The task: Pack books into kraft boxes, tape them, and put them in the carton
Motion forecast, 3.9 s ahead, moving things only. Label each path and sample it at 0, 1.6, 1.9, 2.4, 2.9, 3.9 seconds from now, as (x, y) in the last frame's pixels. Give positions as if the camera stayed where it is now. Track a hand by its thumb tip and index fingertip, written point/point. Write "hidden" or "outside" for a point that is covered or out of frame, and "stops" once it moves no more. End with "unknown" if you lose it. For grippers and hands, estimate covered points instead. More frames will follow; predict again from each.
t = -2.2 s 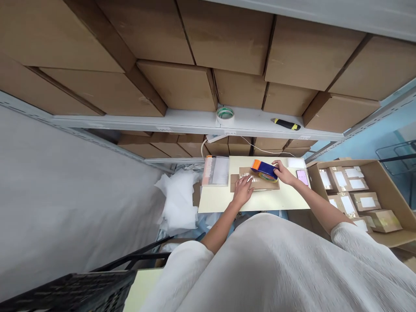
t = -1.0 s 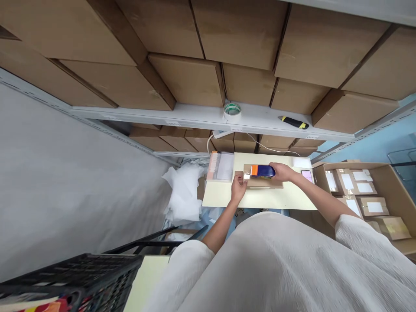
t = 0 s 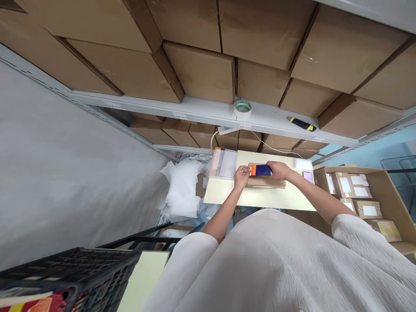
left hand: (250, 171)/(248, 169) (252, 170)/(246, 168) (252, 171)/(242, 168) (242, 172)/(235, 171) (246, 173)/(240, 171) (255, 181)/(255, 165)
right hand: (269, 176)/(267, 170) (273, 176)/(270, 170) (273, 178)/(270, 171) (275, 177)/(273, 170) (273, 177)/(272, 170) (277, 178)/(274, 170)

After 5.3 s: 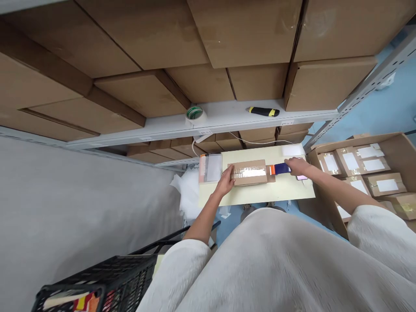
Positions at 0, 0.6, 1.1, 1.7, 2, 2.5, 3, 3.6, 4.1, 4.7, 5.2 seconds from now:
blue and orange tape dispenser: (281, 169) (272, 169) (276, 171) (285, 167) stops
left hand: (236, 179)/(233, 165) (237, 180)/(234, 164) (238, 180)/(234, 164) (237, 180)/(234, 165) (237, 180)/(235, 165) (239, 179)/(238, 165) (237, 170)/(234, 162) (232, 182)/(231, 175) (232, 166)/(223, 159) (221, 174)/(217, 167) (230, 174)/(233, 172)
right hand: (293, 173)/(287, 167) (280, 173)/(276, 165) (279, 178)/(281, 170) (284, 174)/(286, 174) (282, 177)/(284, 175) (277, 173)/(279, 172) (261, 170)/(264, 160) (261, 180)/(264, 177) (261, 163)/(266, 158) (267, 171)/(273, 165) (258, 174)/(256, 173)

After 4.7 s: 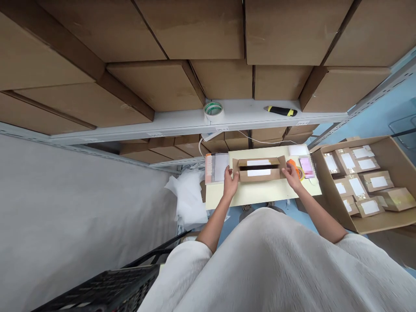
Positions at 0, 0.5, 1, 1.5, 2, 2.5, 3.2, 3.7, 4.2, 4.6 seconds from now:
plastic-wrapped books: (216, 167) (216, 167) (216, 167) (216, 167) (216, 167) (216, 167) (217, 167) (217, 167) (215, 167) (199, 168)
left hand: (236, 172)/(230, 165) (245, 172)/(247, 170) (244, 174)/(244, 171) (245, 189)/(246, 177) (247, 187)/(248, 174) (227, 171)/(226, 164) (216, 175)/(207, 171) (215, 175)/(209, 171) (216, 174)/(209, 169) (200, 177)/(189, 173)
right hand: (282, 168)/(285, 163) (274, 170)/(270, 170) (279, 167)/(277, 168) (273, 164)/(270, 156) (270, 182)/(264, 157) (269, 181)/(266, 156) unknown

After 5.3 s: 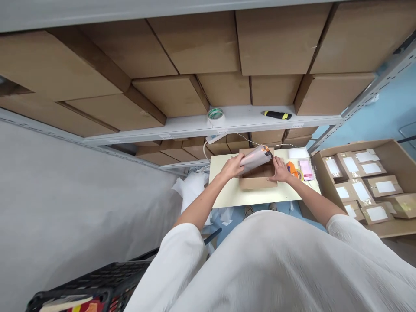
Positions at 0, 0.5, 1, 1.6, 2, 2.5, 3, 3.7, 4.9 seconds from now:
blue and orange tape dispenser: (292, 170) (292, 170) (292, 170) (292, 170) (292, 170) (292, 170) (292, 168) (291, 170) (262, 161)
plastic-wrapped books: (255, 159) (258, 168) (255, 166) (255, 166) (255, 166) hidden hidden hidden hidden
left hand: (241, 167)/(245, 158) (249, 174)/(254, 167) (241, 162)/(242, 156) (241, 190)/(243, 175) (241, 175)/(241, 172) (242, 174)/(238, 162) (244, 177)/(247, 171) (245, 178)/(247, 170) (243, 174)/(247, 166)
right hand: (266, 180)/(271, 156) (268, 180)/(274, 157) (272, 174)/(279, 157) (276, 163)/(275, 162) (275, 159)/(275, 159) (272, 157)/(271, 156) (287, 170)/(285, 170) (289, 178)/(290, 176) (269, 160)/(266, 156)

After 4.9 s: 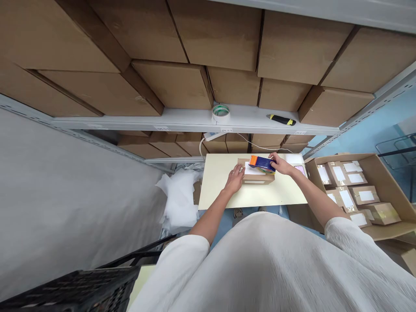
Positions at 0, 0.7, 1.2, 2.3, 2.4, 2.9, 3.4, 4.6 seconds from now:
blue and orange tape dispenser: (263, 164) (269, 165) (277, 166) (275, 166) (274, 166) (271, 167) (270, 167) (267, 167)
left hand: (242, 176)/(246, 168) (242, 175)/(246, 168) (242, 175)/(246, 168) (246, 172)/(248, 167) (250, 167)/(251, 163) (259, 167)/(260, 162) (257, 167)/(258, 162) (252, 167)/(249, 160)
right hand: (270, 164)/(268, 159) (274, 174)/(272, 163) (278, 175)/(281, 168) (279, 175)/(279, 167) (278, 174)/(278, 167) (275, 174)/(276, 168) (272, 173)/(274, 167) (271, 174)/(271, 167)

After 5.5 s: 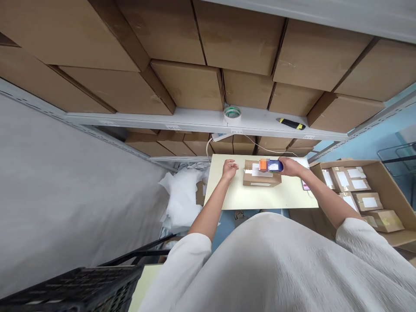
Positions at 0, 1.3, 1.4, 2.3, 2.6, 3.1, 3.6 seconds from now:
blue and orange tape dispenser: (271, 166) (269, 167) (268, 167) (267, 169) (279, 169) (300, 172) (292, 174)
left hand: (238, 166)/(233, 161) (243, 170)/(240, 168) (244, 170)/(240, 169) (250, 177)/(251, 163) stops
right hand: (279, 173)/(280, 167) (275, 173)/(276, 168) (275, 173)/(276, 168) (275, 175)/(274, 168) (288, 174)/(285, 168) (308, 178)/(306, 173) (301, 179)/(297, 173)

